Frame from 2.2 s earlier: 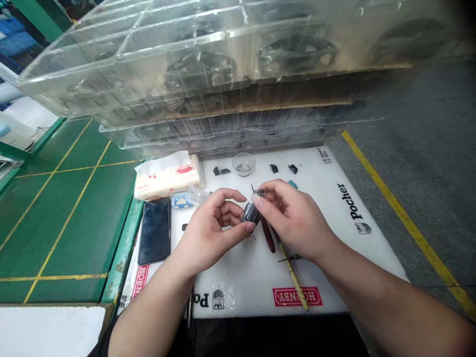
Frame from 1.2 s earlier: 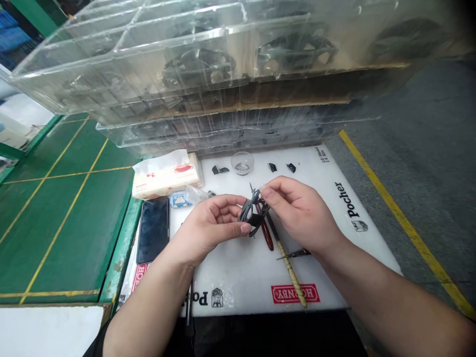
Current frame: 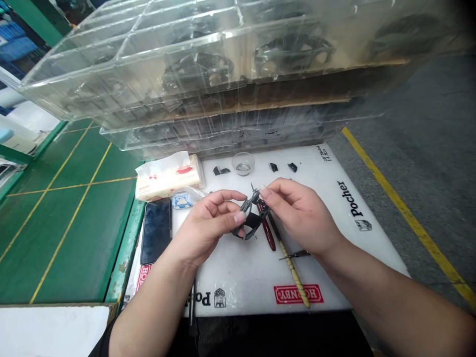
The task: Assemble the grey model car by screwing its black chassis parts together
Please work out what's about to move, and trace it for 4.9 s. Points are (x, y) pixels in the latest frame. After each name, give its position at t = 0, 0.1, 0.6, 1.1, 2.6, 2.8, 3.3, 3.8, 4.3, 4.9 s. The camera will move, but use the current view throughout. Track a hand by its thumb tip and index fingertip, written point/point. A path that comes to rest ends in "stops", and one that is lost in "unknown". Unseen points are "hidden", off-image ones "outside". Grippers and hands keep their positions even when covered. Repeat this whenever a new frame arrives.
grey model car body: (251, 215) (250, 216) (250, 213) (242, 204) (242, 207) (243, 209) (240, 207) (240, 207) (240, 211) (261, 193)
left hand: (249, 215)/(244, 199) (255, 228)/(249, 201) (252, 227)/(246, 198) (238, 210)/(234, 188) (249, 222)/(236, 193) (250, 222)/(237, 195) (249, 220)/(233, 196) (247, 217)/(231, 195) (246, 219)/(234, 195) (246, 209)/(234, 177)
right hand: (254, 188)/(263, 207) (253, 187)/(260, 207) (255, 188)/(246, 194) (252, 198)/(250, 187) (251, 196)/(258, 206) (252, 196)/(261, 210) (247, 210)/(259, 213) (249, 204)/(259, 215) (250, 202)/(255, 212) (278, 173)/(277, 171)

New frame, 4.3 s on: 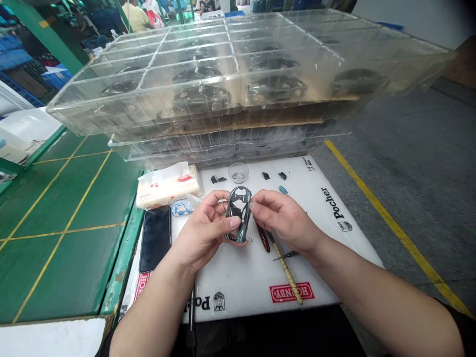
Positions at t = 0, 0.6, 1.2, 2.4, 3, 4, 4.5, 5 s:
grey model car body: (238, 214) (256, 199) (330, 83) outside (337, 44) hidden hidden hidden
grey model car body: hidden hidden hidden hidden hidden (309, 25) (275, 148) (237, 204)
left hand: (243, 220)/(232, 201) (243, 212)/(231, 185) (247, 239)/(256, 209) (238, 239)/(256, 213) stops
right hand: (247, 205)/(251, 215) (269, 181)/(269, 179) unknown

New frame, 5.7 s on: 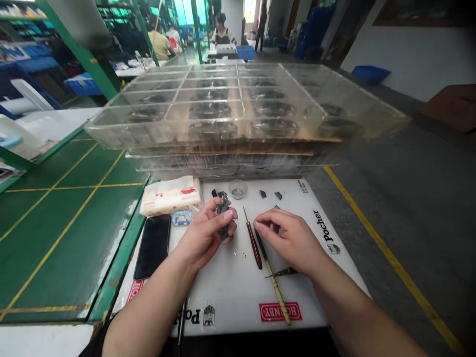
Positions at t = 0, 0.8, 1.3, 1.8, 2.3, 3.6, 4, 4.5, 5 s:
grey model car body: (222, 213) (233, 209) (237, 216) (243, 233) (244, 229) (237, 234) stops
red-handled scraper tool: (252, 241) (252, 241) (255, 253) (254, 224) (244, 221) hidden hidden hidden hidden
yellow-handled metal file: (271, 276) (271, 276) (271, 276) (271, 276) (271, 276) (271, 276) (271, 276) (273, 292) outside
left hand: (237, 213)/(226, 205) (223, 201)/(230, 195) (242, 220)/(242, 212) (237, 231)/(244, 230) (242, 223)/(247, 217) outside outside outside outside
right hand: (257, 224)/(253, 227) (250, 240)/(251, 239) (252, 237)/(251, 238) (261, 232)/(260, 228) (259, 235)/(267, 237) (290, 270)/(279, 260) (296, 266)/(296, 251) (276, 282)/(279, 285) unknown

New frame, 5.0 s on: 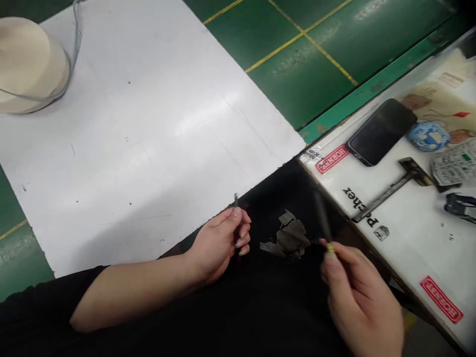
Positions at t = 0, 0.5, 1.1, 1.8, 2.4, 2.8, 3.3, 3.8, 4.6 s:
red-handled scraper tool: (237, 213) (236, 207) (237, 206) stops
yellow-handled metal file: (371, 251) (269, 222) (263, 220) (259, 219) (255, 211) (254, 209) (264, 212) (254, 205) (264, 204)
left hand: (249, 204)/(248, 223) (246, 202)/(245, 228) (245, 201)/(246, 229) (246, 201)/(245, 229) (245, 199)/(243, 229) stops

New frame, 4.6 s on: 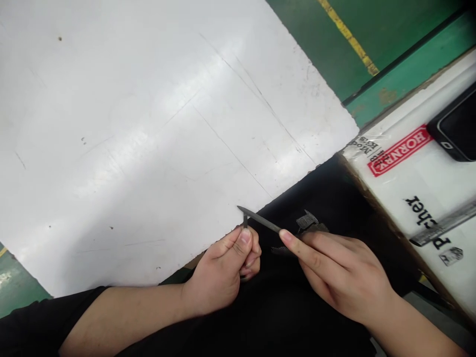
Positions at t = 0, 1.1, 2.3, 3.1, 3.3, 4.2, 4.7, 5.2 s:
yellow-handled metal file: (284, 234) (287, 232) (287, 230) (273, 224) (290, 230) (277, 227) (276, 224) (352, 249)
right hand: (300, 244)/(281, 227) (303, 240)/(283, 224) (304, 237)/(276, 221) (301, 235)/(273, 225) (302, 234)/(274, 224) (303, 237)/(273, 224) (299, 234)/(268, 219) (351, 253)/(360, 246)

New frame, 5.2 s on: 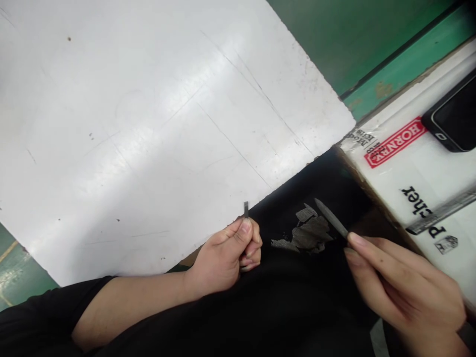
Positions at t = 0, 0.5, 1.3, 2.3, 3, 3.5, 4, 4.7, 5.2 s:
red-handled scraper tool: (246, 213) (254, 230) (247, 218) (246, 216) (247, 218) (245, 218) (247, 217) (244, 216) (248, 218)
yellow-handled metal file: (351, 238) (331, 246) (290, 231) (287, 229) (281, 226) (274, 223) (277, 220) (271, 219) (288, 224)
left hand: (260, 215)/(253, 247) (263, 224)/(272, 239) (257, 223)/(266, 239) (259, 219)/(260, 245) stops
right hand: (351, 244)/(358, 232) (326, 252)/(332, 228) (297, 246)/(285, 225) (300, 240)/(284, 221) (294, 233)/(279, 218) (291, 233)/(273, 216) (294, 231)/(273, 213) (294, 232)/(275, 213) (297, 230)/(278, 212)

